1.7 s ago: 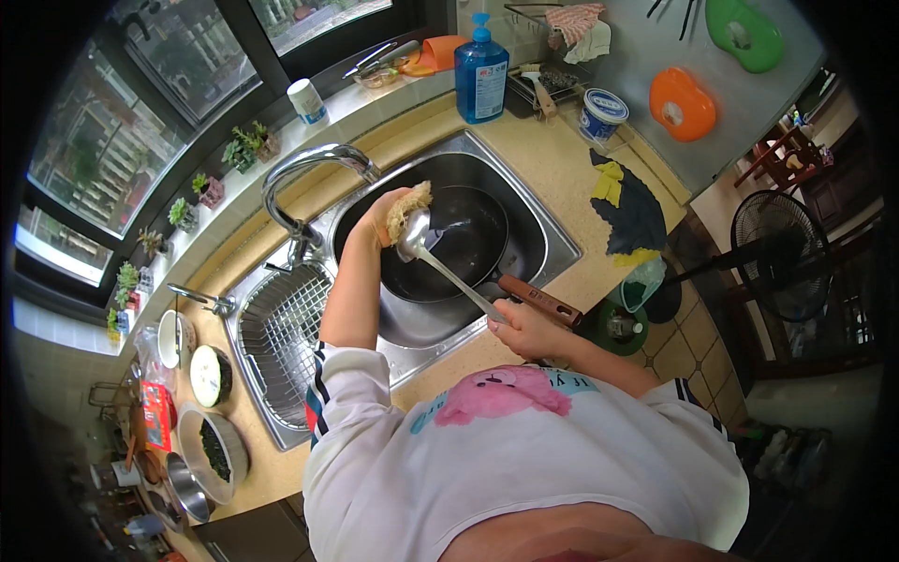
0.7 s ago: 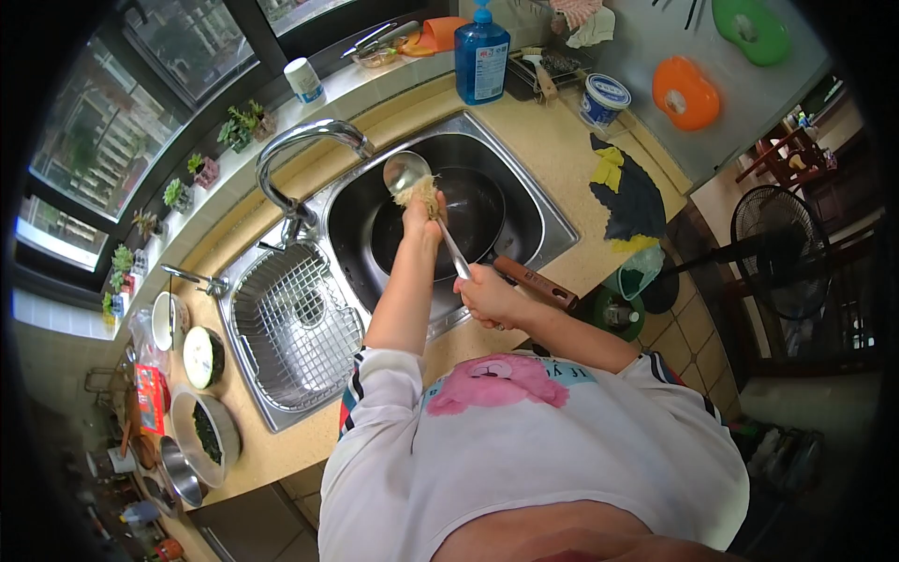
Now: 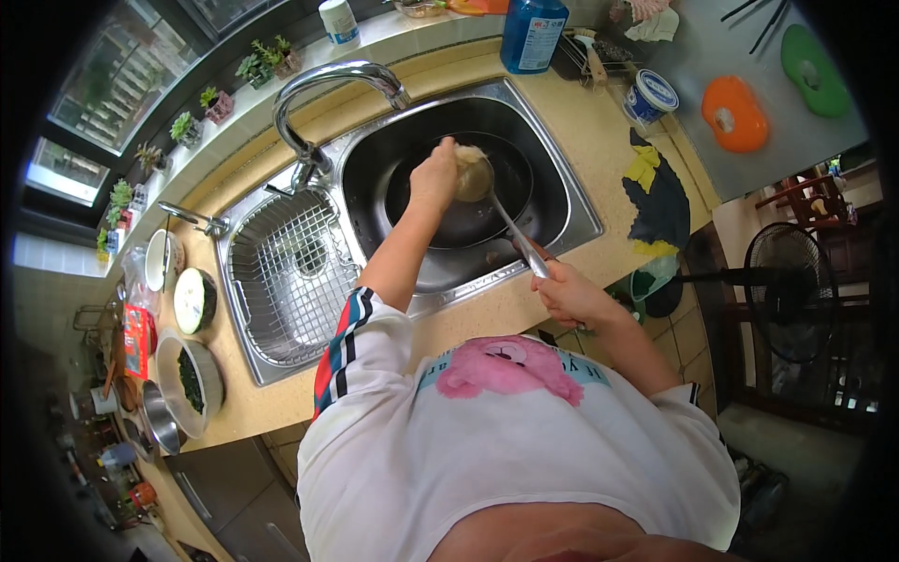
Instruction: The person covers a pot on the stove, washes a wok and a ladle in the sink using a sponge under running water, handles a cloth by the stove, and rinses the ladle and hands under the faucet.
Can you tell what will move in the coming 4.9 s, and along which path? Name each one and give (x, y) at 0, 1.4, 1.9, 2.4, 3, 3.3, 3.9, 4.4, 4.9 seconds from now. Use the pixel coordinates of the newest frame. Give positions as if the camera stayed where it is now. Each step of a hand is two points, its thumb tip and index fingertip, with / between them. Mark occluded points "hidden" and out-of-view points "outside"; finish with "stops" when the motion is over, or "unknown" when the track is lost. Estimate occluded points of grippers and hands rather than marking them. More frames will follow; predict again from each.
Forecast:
steel ladle: (503, 215) (543, 165) stops
beige loofah sponge: (471, 170) (427, 190) (500, 227) (498, 177) (509, 190) (424, 188) (477, 243) (434, 253) (416, 184)
black wok with wooden handle: (461, 191) (472, 171) (472, 173) (468, 175) (467, 175) (468, 174) (461, 178) (453, 181) (453, 180)
left hand: (463, 163)/(446, 143) (427, 194)/(417, 182) (499, 217)/(500, 211) (493, 183)/(488, 172) (497, 198)/(497, 187) (421, 193)/(425, 188) (464, 245)/(463, 247) (423, 250)/(418, 251) (413, 190)/(409, 193)
right hand: (539, 282)/(537, 287) (553, 269)/(559, 252) (556, 276)/(553, 246) (557, 274)/(551, 244) (555, 275)/(550, 244) (554, 273)/(549, 243) stops

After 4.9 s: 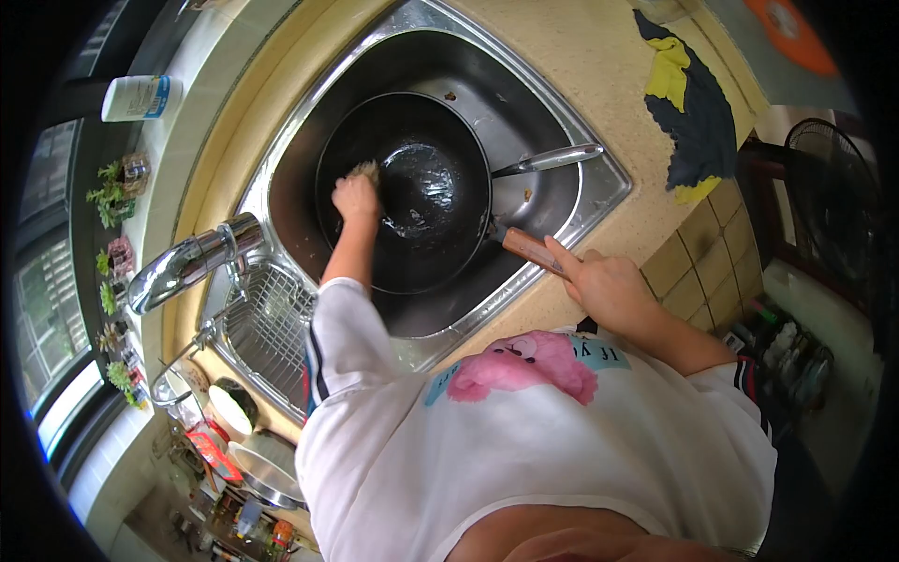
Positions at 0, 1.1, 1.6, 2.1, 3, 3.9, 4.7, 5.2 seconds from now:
beige loofah sponge: (367, 174) (437, 261) (487, 191) (421, 133) (323, 195) (445, 275) (377, 291) (351, 248)
black wok with wooden handle: (405, 192) (402, 190) (401, 189) (401, 190) (402, 190) (408, 209) (350, 289) (414, 321)
left hand: (366, 185)/(365, 189) (422, 260)/(426, 249) (484, 177)/(473, 173) (419, 139)/(410, 133) (334, 201)/(332, 190) (435, 293)/(432, 285) (380, 307)/(362, 305) (309, 150)/(330, 146)
right hand: (576, 283)/(558, 243) (569, 281)/(555, 235) (566, 280)/(553, 234) (563, 277)/(553, 233) (564, 275)/(554, 231) (570, 278)/(559, 235) (581, 377)/(555, 343) (657, 465)/(617, 423)

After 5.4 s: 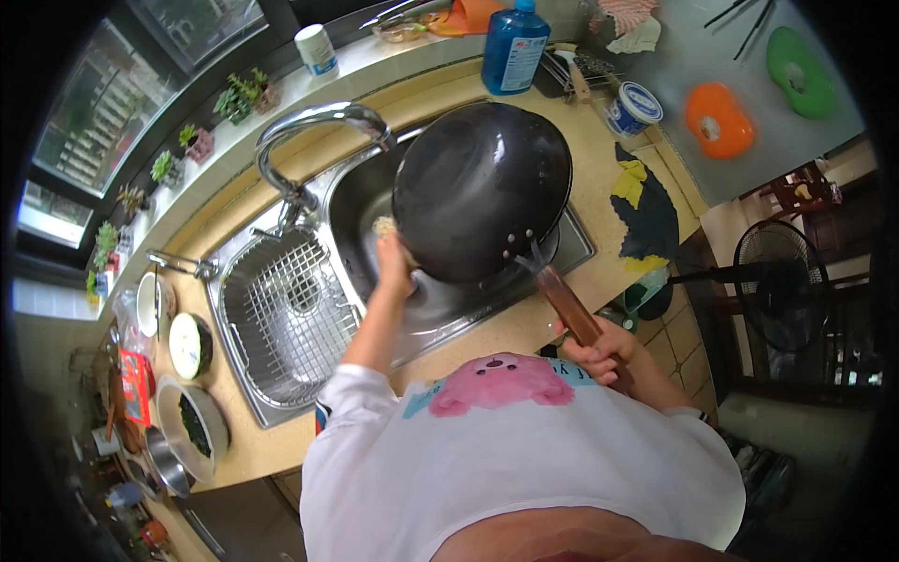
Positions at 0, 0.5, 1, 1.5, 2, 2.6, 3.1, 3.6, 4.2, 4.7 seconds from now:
beige loofah sponge: (386, 230) (389, 162) (539, 221) (553, 234) (474, 271) (455, 149) (465, 227) (472, 280) (381, 286) (418, 319)
black wok with wooden handle: (482, 192) (482, 214) (463, 220) (496, 190) (459, 228) (492, 214) (526, 222) (455, 213) (436, 228) (443, 217)
left hand: (392, 228)/(399, 234) (394, 172)/(393, 180) (532, 231)/(528, 213) (539, 245)/(538, 232) (461, 275)/(464, 268) (449, 148)/(444, 146) (428, 206)/(435, 216) (469, 268)/(486, 269) (375, 272)/(388, 272) (416, 305)/(412, 305)
right hand: (599, 355)/(564, 332) (608, 383)/(579, 359) (589, 367)/(566, 346) (606, 336)/(583, 318) (553, 333)/(534, 324) (604, 375)/(585, 351) (661, 388)/(631, 366) (553, 349)/(547, 329) (526, 320)/(526, 309) (545, 271)/(526, 278)

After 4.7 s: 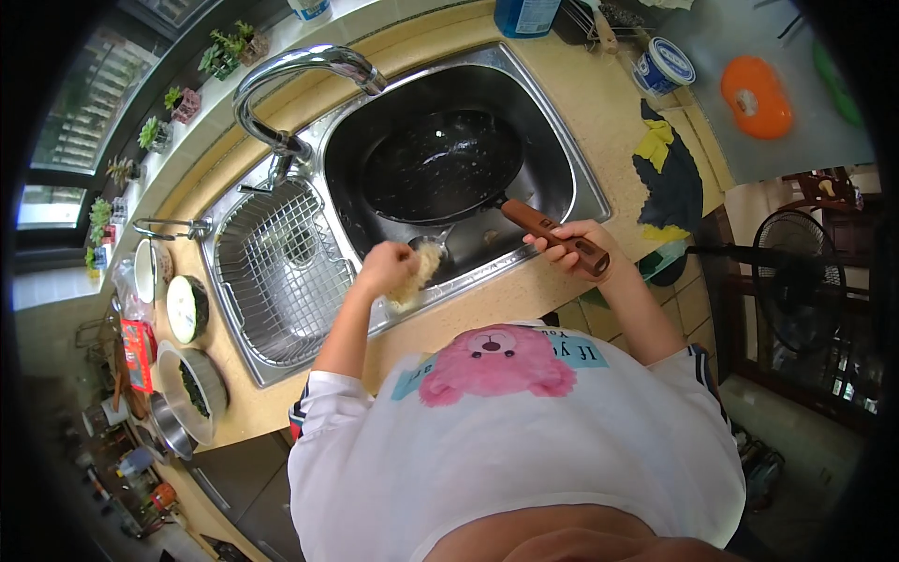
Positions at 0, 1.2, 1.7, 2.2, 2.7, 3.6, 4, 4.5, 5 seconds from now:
beige loofah sponge: (416, 275) (354, 177) (458, 95) (551, 171) (498, 133) (427, 272) (356, 222) (455, 267) (395, 267)
black wok with wooden handle: (442, 167) (471, 157) (467, 174) (458, 145) (486, 161) (474, 134) (483, 143) (462, 165) (459, 173)
left hand: (413, 260)/(410, 260) (346, 167)/(346, 171) (451, 91)/(457, 92) (542, 186)/(538, 185) (475, 138)/(478, 130) (436, 277)/(432, 276) (380, 239)/(375, 239) (438, 280)/(436, 273) (301, 186)/(295, 191)
right hand: (555, 234)/(534, 240) (573, 255)/(555, 246) (579, 265)/(567, 259) (548, 258)/(541, 252) (543, 245)/(549, 251) (580, 208)/(560, 209) (573, 226)/(556, 223) (568, 242)/(556, 245) (565, 268)/(578, 259)

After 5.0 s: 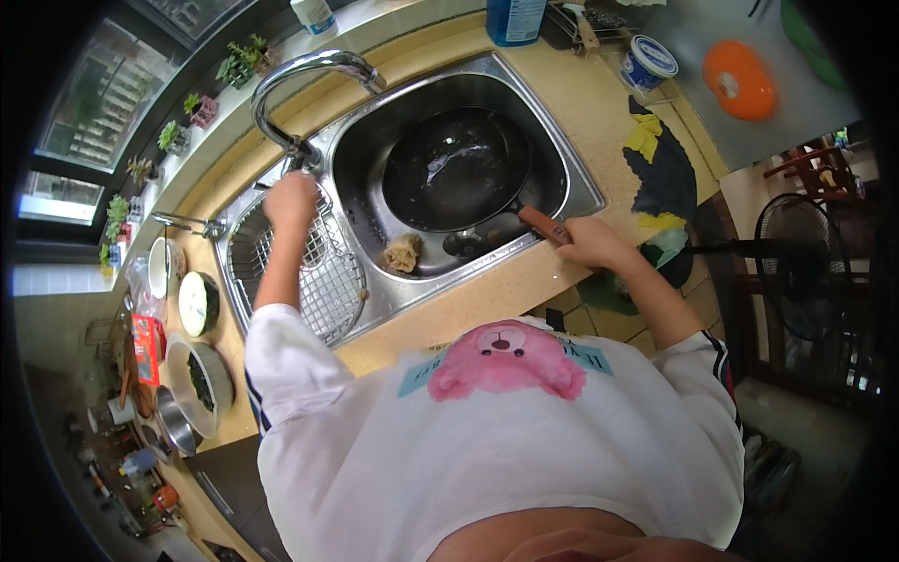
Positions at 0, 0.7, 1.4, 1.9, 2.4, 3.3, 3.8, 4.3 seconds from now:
black wok with wooden handle: (457, 170) (437, 173) (437, 173) (437, 173) (437, 173) (430, 190) (418, 168) (438, 128)
left hand: (311, 182)/(305, 188) (268, 188)/(263, 206) (418, 101)/(422, 102) (379, 146)/(380, 141) (393, 222)/(383, 206) (369, 185)/(392, 201) (367, 235)/(350, 204) (411, 202)/(408, 193)
right hand: (560, 252)/(573, 245) (414, 120)/(413, 128) (422, 102)/(412, 109) (400, 106)/(389, 120) (507, 217)/(523, 209) (517, 231)/(511, 237) (531, 285)/(517, 277) (534, 251)/(534, 237)

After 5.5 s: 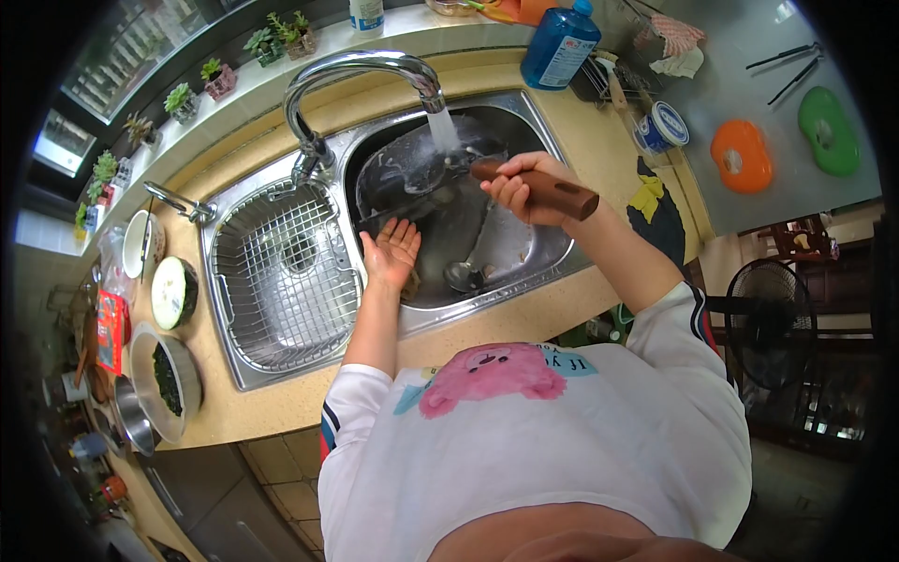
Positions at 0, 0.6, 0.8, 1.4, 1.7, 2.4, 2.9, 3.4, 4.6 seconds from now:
black wok with wooden handle: (426, 176) (465, 184) (473, 185) (473, 189) (455, 195) (468, 191) (466, 187) (503, 143) (485, 189)
left hand: (360, 231)/(395, 219) (373, 215)/(390, 215) (384, 209)/(382, 212) (478, 212)/(464, 178) (497, 177)/(498, 147) (496, 160)/(498, 145) (397, 166)/(404, 184) (415, 161)/(388, 166) (432, 218)/(450, 217)
right hand: (504, 168)/(495, 183) (559, 221)/(543, 224) (543, 241)/(525, 242) (532, 305)/(527, 292) (541, 311)/(533, 294) (545, 309)/(540, 296) (540, 275)/(537, 269) (522, 198)/(518, 207) (577, 327)/(570, 313)

